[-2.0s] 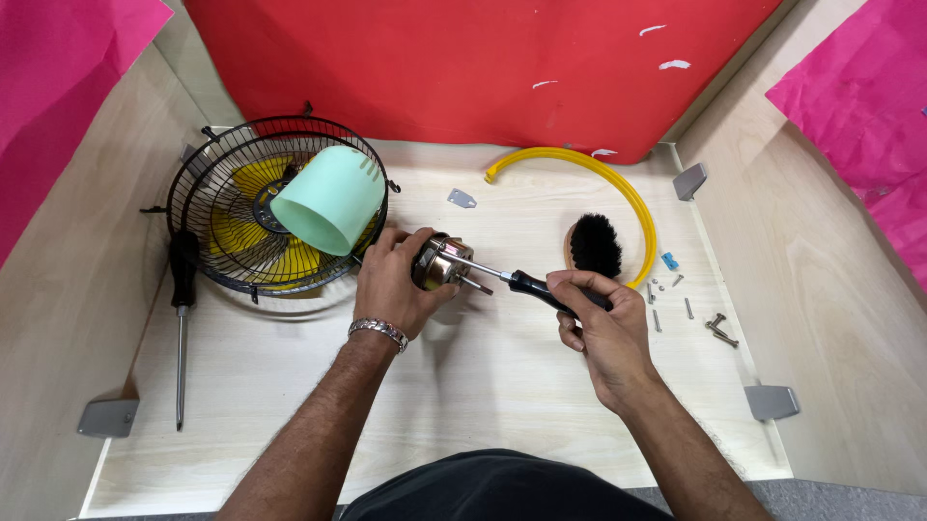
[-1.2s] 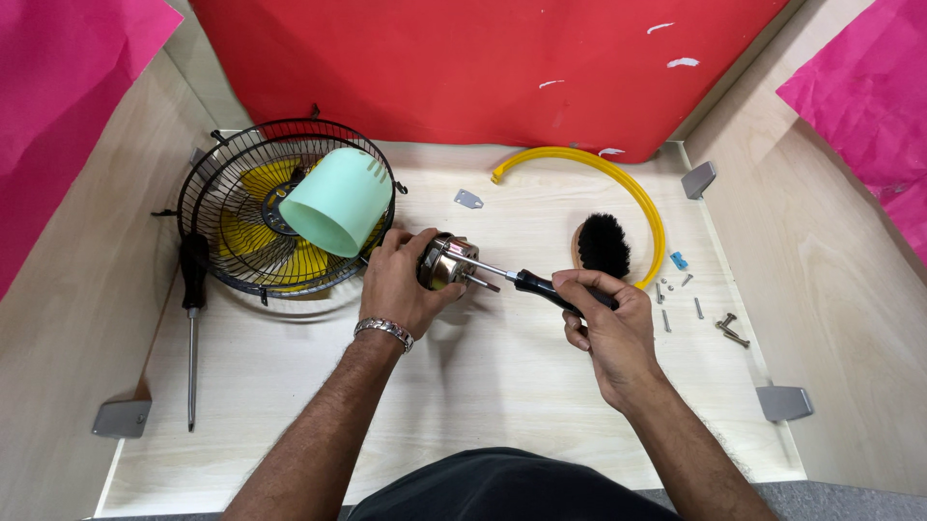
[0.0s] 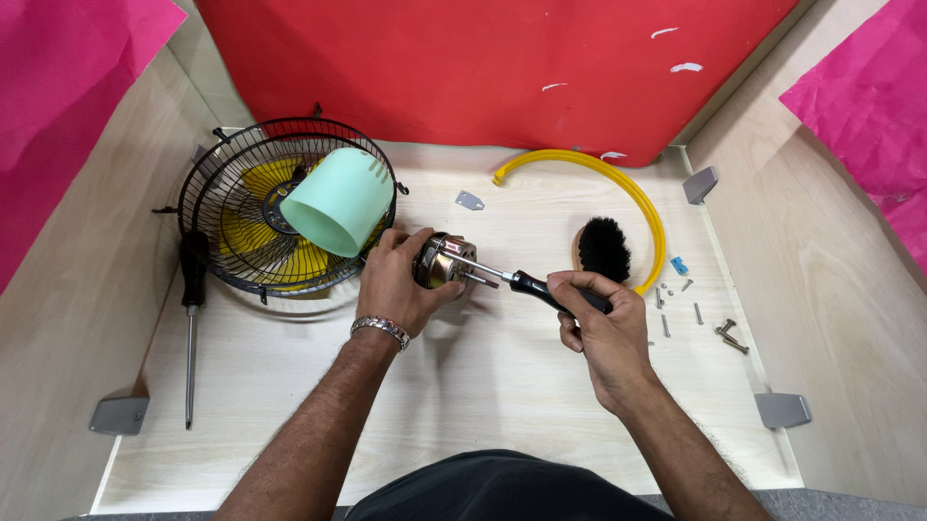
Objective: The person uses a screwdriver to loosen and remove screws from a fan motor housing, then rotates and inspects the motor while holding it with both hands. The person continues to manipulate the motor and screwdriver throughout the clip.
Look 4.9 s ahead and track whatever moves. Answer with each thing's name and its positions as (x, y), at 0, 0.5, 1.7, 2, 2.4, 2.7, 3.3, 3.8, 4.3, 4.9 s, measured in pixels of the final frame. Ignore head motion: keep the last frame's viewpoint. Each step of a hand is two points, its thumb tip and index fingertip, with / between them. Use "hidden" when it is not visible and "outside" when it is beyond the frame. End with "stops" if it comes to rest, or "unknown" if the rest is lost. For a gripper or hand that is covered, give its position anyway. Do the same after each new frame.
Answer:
right hand: (552, 284)/(547, 286) (557, 282)/(552, 285) (548, 288)/(538, 290) (541, 294)/(536, 288) (547, 294)/(543, 289) (548, 297)/(544, 291) (548, 300)/(543, 293) (545, 286)/(541, 318) (552, 264)/(544, 296) (547, 278)/(545, 299)

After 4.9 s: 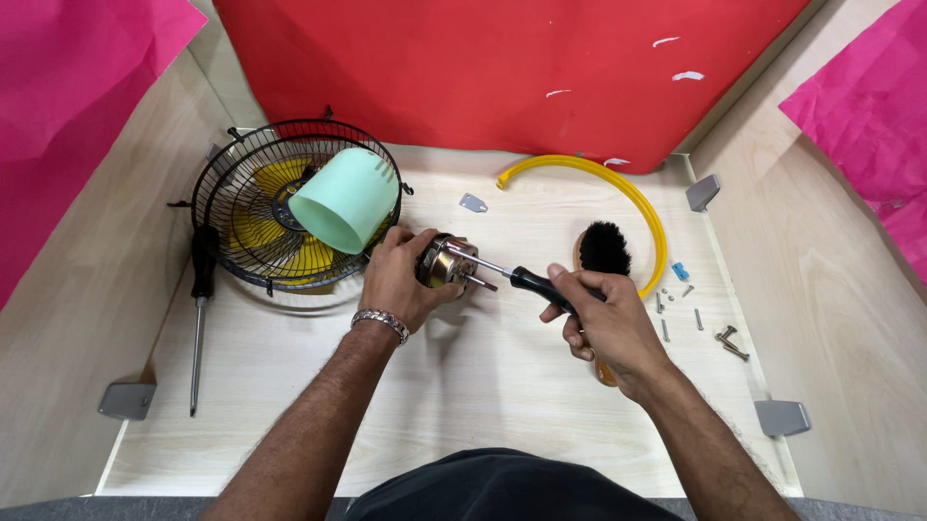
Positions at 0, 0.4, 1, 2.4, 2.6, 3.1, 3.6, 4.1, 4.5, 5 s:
black-handled screwdriver: (521, 278) (526, 276) (526, 281) (524, 270) (517, 277) (518, 266) (515, 255) (513, 250) stops
right hand: (547, 278)/(545, 299) (556, 277)/(560, 306) (562, 268)/(555, 319) (542, 294)/(554, 268) (542, 260)/(529, 311) (530, 278)/(541, 284) (516, 267)/(538, 262) (520, 271)/(524, 247) (530, 260)/(533, 248) (545, 231)/(542, 260)

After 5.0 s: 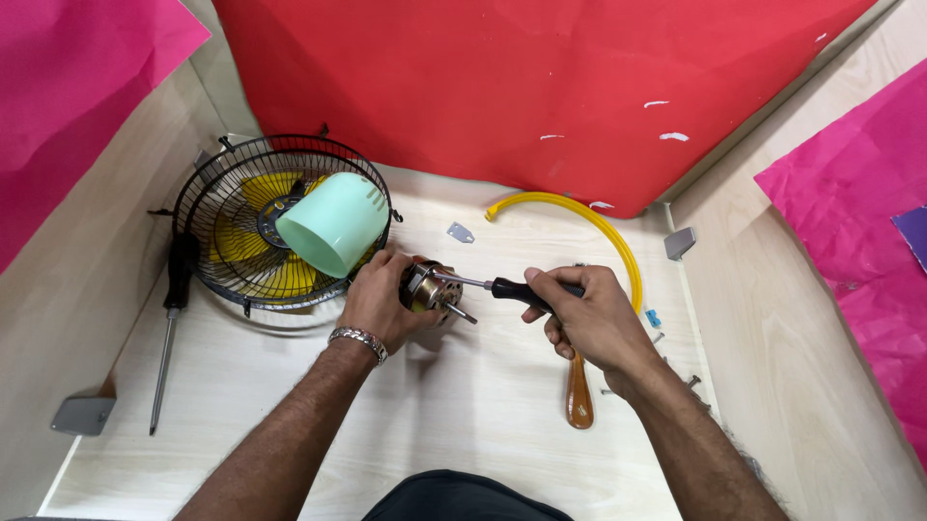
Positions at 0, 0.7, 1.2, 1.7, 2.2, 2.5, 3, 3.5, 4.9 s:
metal fan motor: (432, 288) (434, 289) (435, 287) (437, 290) (438, 287) (440, 288) (422, 304) (419, 309) (423, 342)
black-handled screwdriver: (503, 288) (501, 279) (501, 281) (500, 292) (517, 287) (521, 295) (506, 326) (492, 344) (444, 313)
left hand: (437, 321)/(417, 264) (439, 320)/(415, 270) (439, 319)/(417, 276) (445, 318)/(421, 279) (447, 313)/(427, 276) (448, 313)/(429, 269) (432, 338)/(413, 281) (434, 345)/(407, 283) (423, 388)/(404, 309)
right hand: (531, 275)/(525, 303) (530, 275)/(535, 308) (524, 270)/(531, 303) (523, 294)/(527, 282) (544, 274)/(545, 284) (545, 307)/(550, 289) (535, 346)/(540, 333) (507, 367)/(519, 347) (433, 334)/(426, 310)

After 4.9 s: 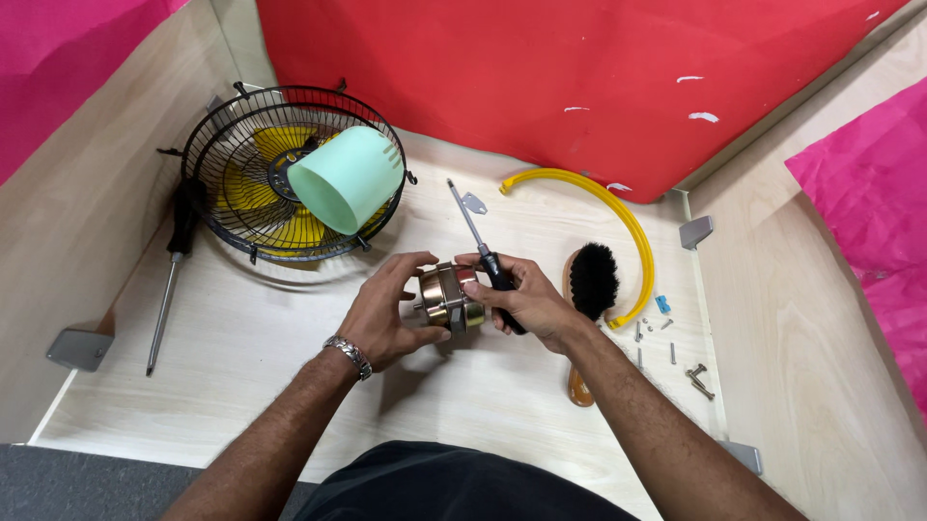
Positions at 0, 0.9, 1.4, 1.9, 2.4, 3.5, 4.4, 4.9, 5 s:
metal fan motor: (450, 295) (468, 298) (460, 289) (467, 288) (470, 286) stops
black-handled screwdriver: (488, 259) (534, 285) stops
left hand: (447, 340)/(434, 260) (458, 335)/(449, 263) (432, 309)/(436, 295) (453, 306)/(436, 289) (452, 299)/(439, 279) (455, 288)/(442, 281) (450, 282)/(442, 282) (445, 280)/(441, 284) (457, 303)/(442, 285)
right hand: (463, 287)/(455, 264) (535, 314)/(546, 295) (478, 295)/(484, 245) (478, 296)/(477, 262) (485, 295)/(487, 259) (476, 308)/(492, 260) stops

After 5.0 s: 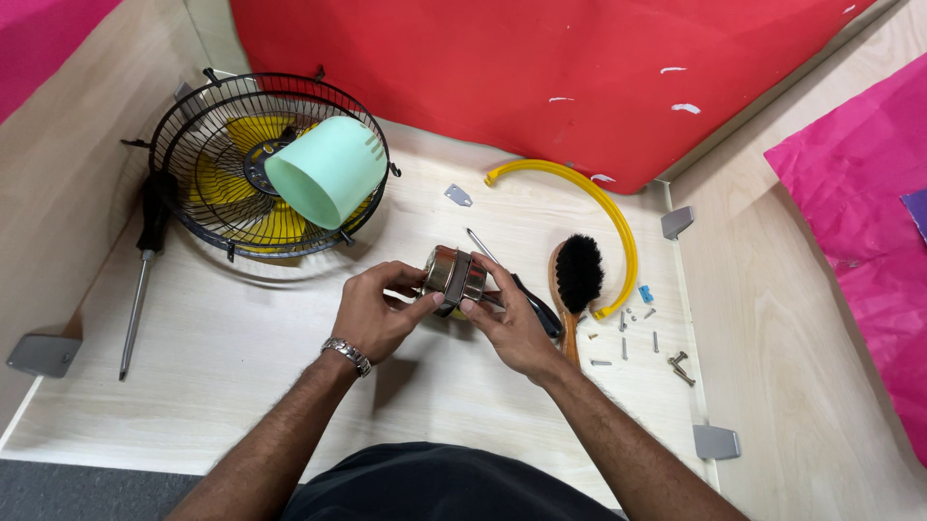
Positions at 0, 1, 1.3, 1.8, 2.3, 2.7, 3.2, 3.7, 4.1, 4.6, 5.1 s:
left hand: (438, 300)/(422, 282) (429, 271)/(418, 281) (432, 285)/(421, 280) (433, 287)/(421, 283) (435, 290)/(422, 281) (436, 288)/(421, 286) (431, 293)/(424, 290) (431, 289)/(422, 291) (433, 286)/(423, 288) (435, 280)/(423, 291) (434, 289)/(424, 293)

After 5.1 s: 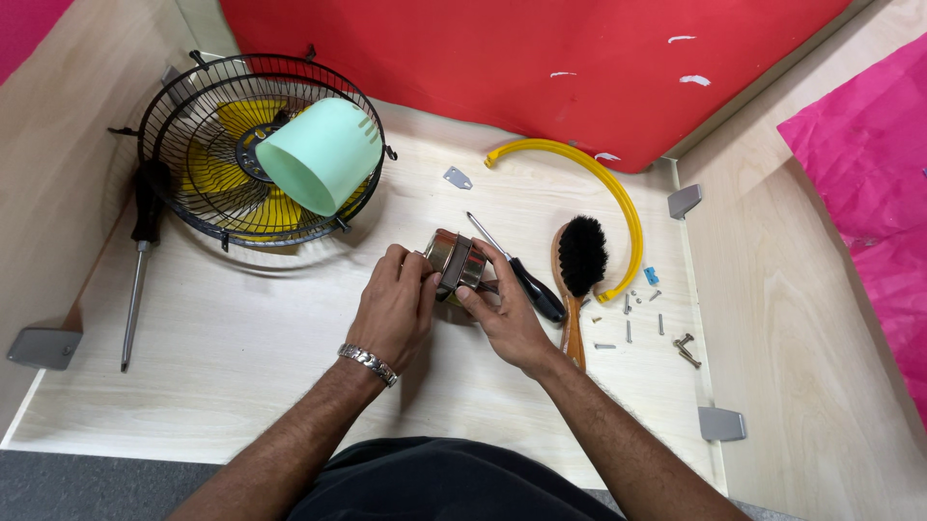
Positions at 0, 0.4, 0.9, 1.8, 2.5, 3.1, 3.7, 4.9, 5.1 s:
left hand: (434, 275)/(424, 279) (423, 280)/(432, 272) (429, 273)/(423, 273) (429, 274)/(423, 272) (419, 269)/(415, 266) (426, 248)/(411, 251) (425, 266)/(419, 258) (423, 274)/(418, 265) (417, 269)/(413, 264)
right hand: (460, 292)/(473, 244) (460, 291)/(474, 243) (460, 289)/(472, 243) (457, 288)/(473, 239) (451, 278)/(462, 227) stops

